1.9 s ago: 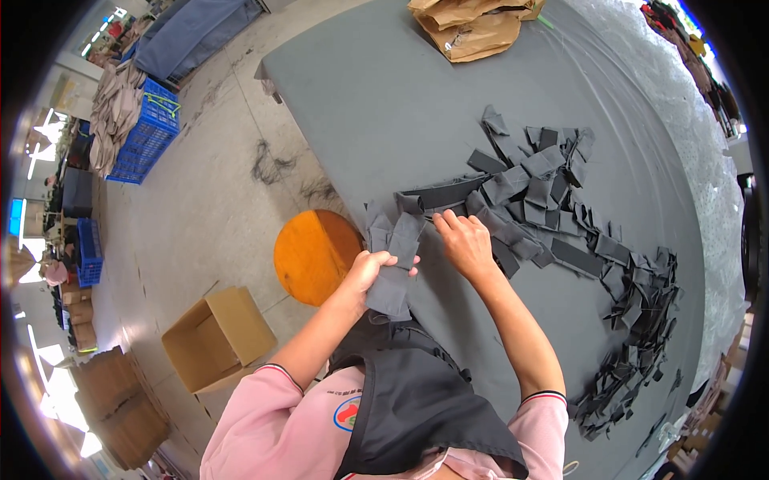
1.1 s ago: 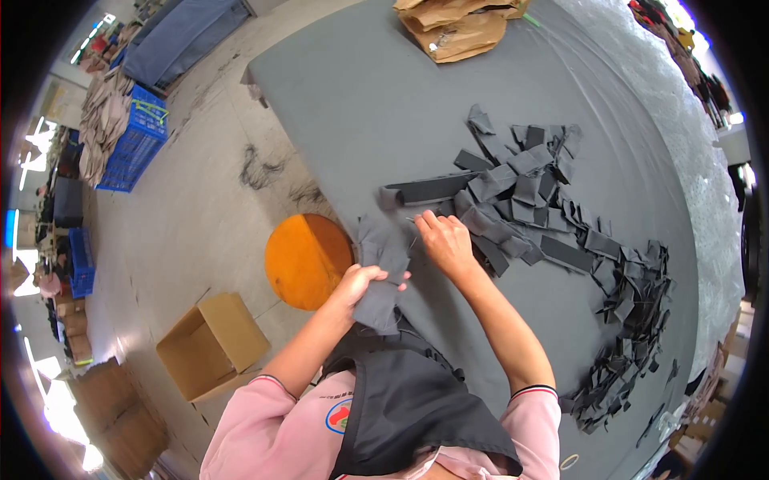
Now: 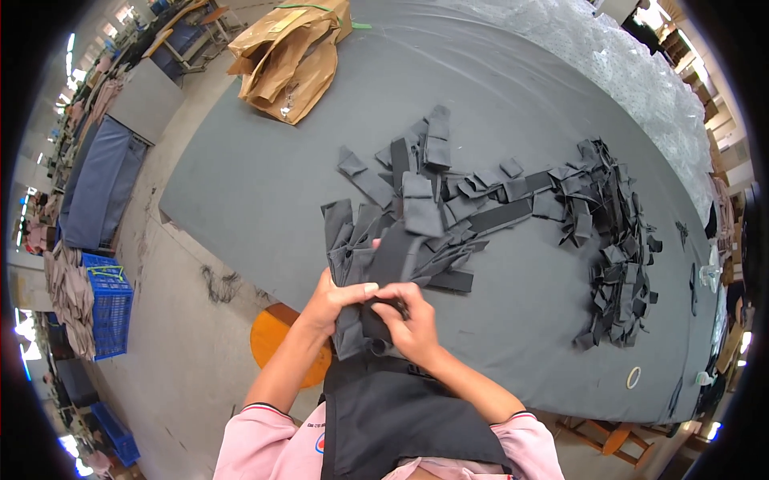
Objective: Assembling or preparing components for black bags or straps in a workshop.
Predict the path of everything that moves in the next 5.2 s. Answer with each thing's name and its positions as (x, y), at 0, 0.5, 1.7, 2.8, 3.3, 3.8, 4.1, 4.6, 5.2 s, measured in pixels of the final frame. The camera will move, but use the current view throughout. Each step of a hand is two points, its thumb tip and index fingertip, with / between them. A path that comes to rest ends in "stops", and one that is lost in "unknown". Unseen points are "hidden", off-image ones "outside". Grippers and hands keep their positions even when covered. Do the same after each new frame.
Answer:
stack of dark grey fabric strips: (351, 276) (393, 326) (352, 344) (351, 348) (351, 355) (358, 287) (382, 324) (378, 323) (408, 324)
thread snips with orange cord: (417, 313) (437, 333) (389, 322) (388, 317) (379, 314) (415, 304) (435, 310) (496, 327) (455, 344)
tangled chain of dark grey fabric strips: (439, 210) (460, 223) (460, 231) (460, 231) (460, 231) (460, 231) (460, 231) (472, 235) (483, 238)
left hand: (376, 291)/(376, 260) (390, 298)/(406, 309) (371, 345)/(365, 326) (367, 351)/(358, 326) (367, 361)/(360, 331) (369, 286)/(363, 278) (389, 323)/(403, 303) (398, 324)/(412, 321) (430, 328)/(420, 306)
right hand: (378, 306)/(384, 294) (421, 339)/(418, 334) (400, 328)/(400, 315) (396, 327)/(398, 318) (389, 325)/(392, 315) (400, 298)/(402, 296) (418, 314)/(417, 317) (474, 326)/(476, 324) (438, 347)/(444, 349)

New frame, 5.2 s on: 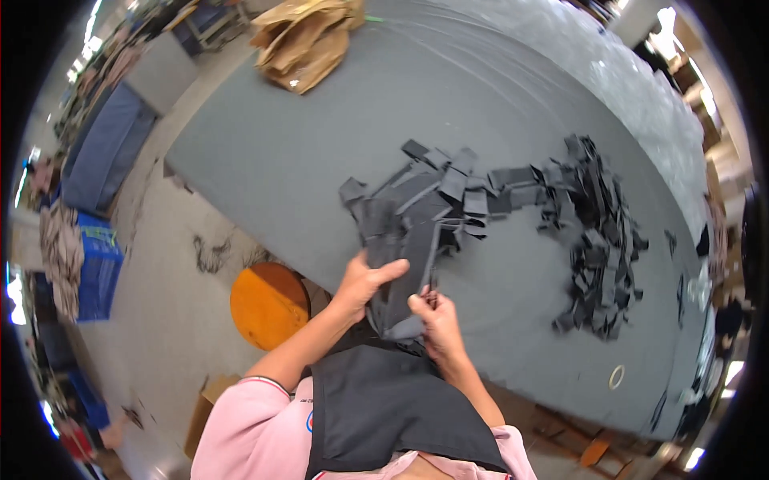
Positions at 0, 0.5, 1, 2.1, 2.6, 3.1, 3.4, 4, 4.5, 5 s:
stack of dark grey fabric strips: (384, 264) (400, 271) (610, 90) (368, 268) (372, 268) (337, 252) (384, 259) (362, 254) (302, 187) (290, 166)
thread snips with orange cord: (430, 294) (421, 294) hidden (435, 249) (419, 240) (446, 269) (427, 254) (401, 252) (454, 229) (468, 224)
tangled chain of dark grey fabric strips: (463, 192) (474, 203) (543, 160) (517, 213) (517, 213) (517, 213) (517, 213) (517, 213) (503, 213) (510, 200)
left hand: (405, 266)/(398, 252) (413, 270)/(426, 266) (615, 49)/(603, 39) (371, 266)/(387, 263) (374, 264)/(387, 260) (352, 266)/(361, 248) (387, 261)/(392, 248) (366, 256)/(383, 245) (311, 196)/(294, 164) (303, 175)/(299, 140)
right hand: (413, 294)/(418, 298) (406, 297)/(406, 309) (394, 261)/(392, 248) (432, 253)/(440, 244) (424, 251)/(427, 242) (433, 269)/(442, 262) (411, 248)/(409, 250) (392, 249)/(395, 248) (448, 226)/(450, 231) (542, 226)/(549, 228)

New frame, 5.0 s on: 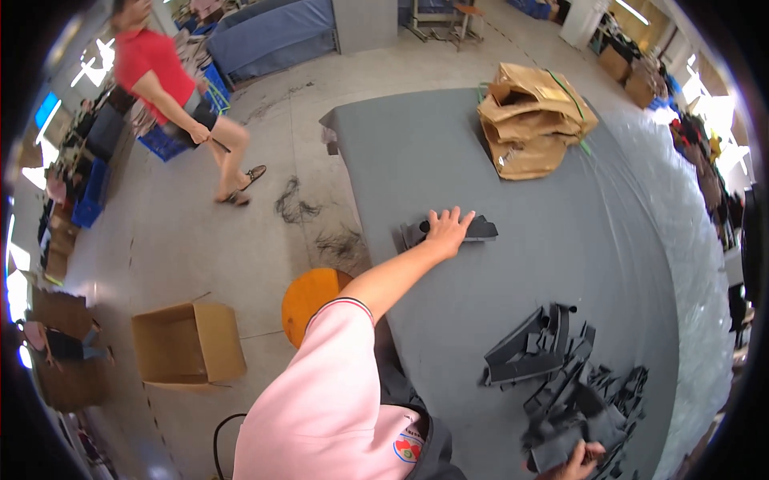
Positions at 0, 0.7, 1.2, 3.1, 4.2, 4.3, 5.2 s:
thread snips with orange cord: (540, 394) (566, 410) (546, 413) hidden hidden hidden hidden
left hand: (451, 246)/(472, 214) (438, 327)/(461, 299) (434, 343)/(446, 325) unknown
right hand: (585, 440)/(587, 444) (561, 404)/(569, 406) (544, 403)/(553, 407) (484, 385)/(495, 377) (476, 382)/(489, 375) (475, 382)/(488, 375) (469, 381)/(486, 375)

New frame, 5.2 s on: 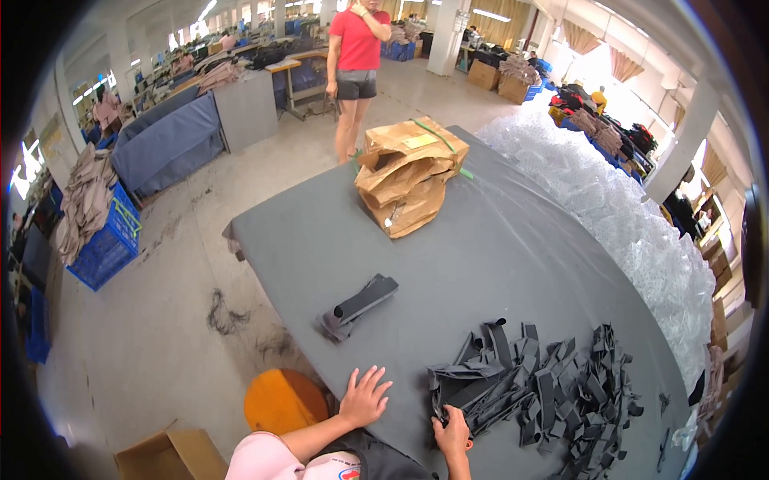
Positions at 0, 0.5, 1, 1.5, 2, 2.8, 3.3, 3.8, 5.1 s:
thread snips with orange cord: hidden hidden (392, 455) (310, 472) (221, 419) (224, 263) (256, 214) (304, 245) (266, 178)
grey stitched fabric piece: hidden hidden hidden hidden hidden hidden hidden (319, 241) (279, 163)
left hand: (386, 400)/(390, 383) (390, 399)/(391, 381) (361, 472)/(363, 456) outside (178, 463)/(188, 459) (157, 280)/(165, 276) (184, 200)/(189, 203) (191, 195)/(191, 200) (274, 160)/(276, 165)
right hand: (435, 420)/(447, 408) (445, 424)/(456, 412) (384, 450)/(382, 449) (301, 469)/(301, 469) (212, 419)/(221, 419) (217, 261)/(217, 267) (256, 210)/(251, 213) (305, 239)/(303, 241) (261, 171)/(265, 175)

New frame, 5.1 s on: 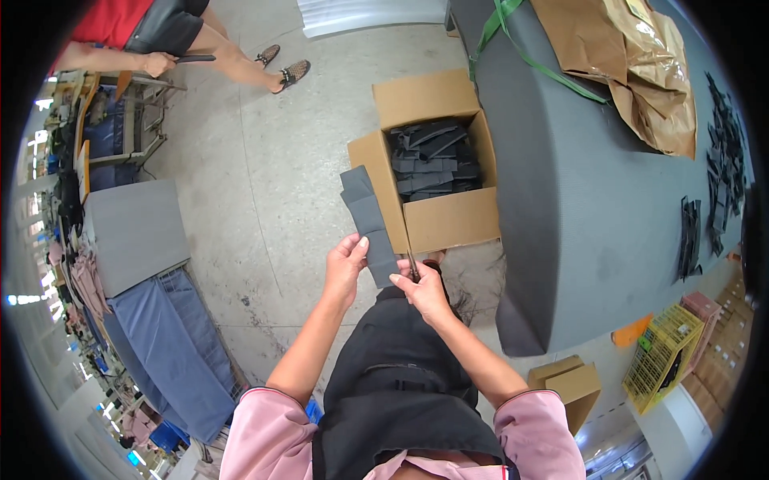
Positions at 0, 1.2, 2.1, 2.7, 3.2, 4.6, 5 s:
thread snips with orange cord: (413, 268) (409, 284) (440, 190) (452, 199) (451, 200) (448, 293) (488, 306)
grey stitched fabric piece: (369, 226) (368, 251) (356, 270) (364, 233) (366, 227) (409, 279) (449, 300)
left hand: (365, 239)/(370, 234) (363, 265)/(366, 258) (359, 288)/(356, 282) (363, 252)/(365, 245) (362, 244)/(364, 237) (409, 297)/(410, 282) (451, 313)/(447, 297)
right hand: (392, 276)/(396, 267) (388, 296)/(391, 288) (428, 185)/(428, 190) (437, 199)/(444, 204) (435, 197)/(439, 198) (435, 287)/(426, 291) (469, 308)/(466, 310)

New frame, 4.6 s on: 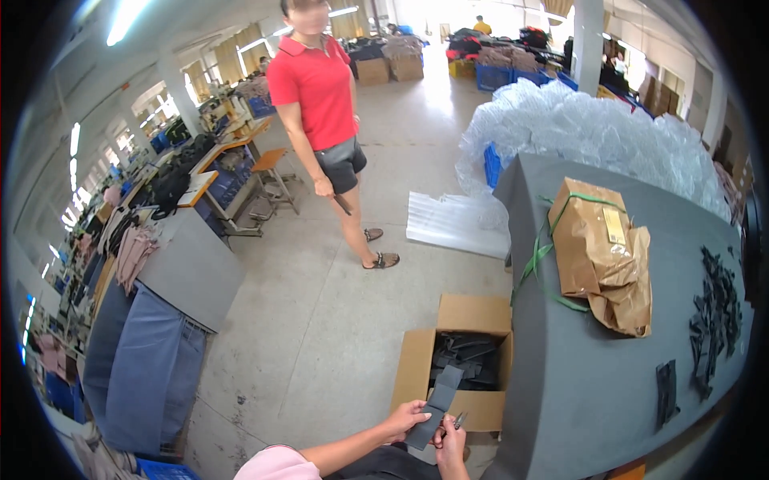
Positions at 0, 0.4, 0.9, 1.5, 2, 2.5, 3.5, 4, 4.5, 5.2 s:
thread snips with orange cord: (458, 422) (485, 433) (510, 448) outside outside outside outside hidden hidden hidden
grey stitched fabric piece: (435, 406) (459, 423) (484, 441) (442, 431) (438, 440) (470, 385) hidden hidden hidden hidden
left hand: (433, 414)/(435, 408) (458, 431)/(457, 423) (488, 446)/(489, 444) (442, 434)/(444, 433) (431, 446)/(429, 444) (451, 402)/(454, 390) (431, 455)/(434, 446) outside outside outside
right hand: (450, 416)/(443, 418) (472, 430)/(468, 434) (498, 446)/(495, 448) outside outside outside outside outside unknown

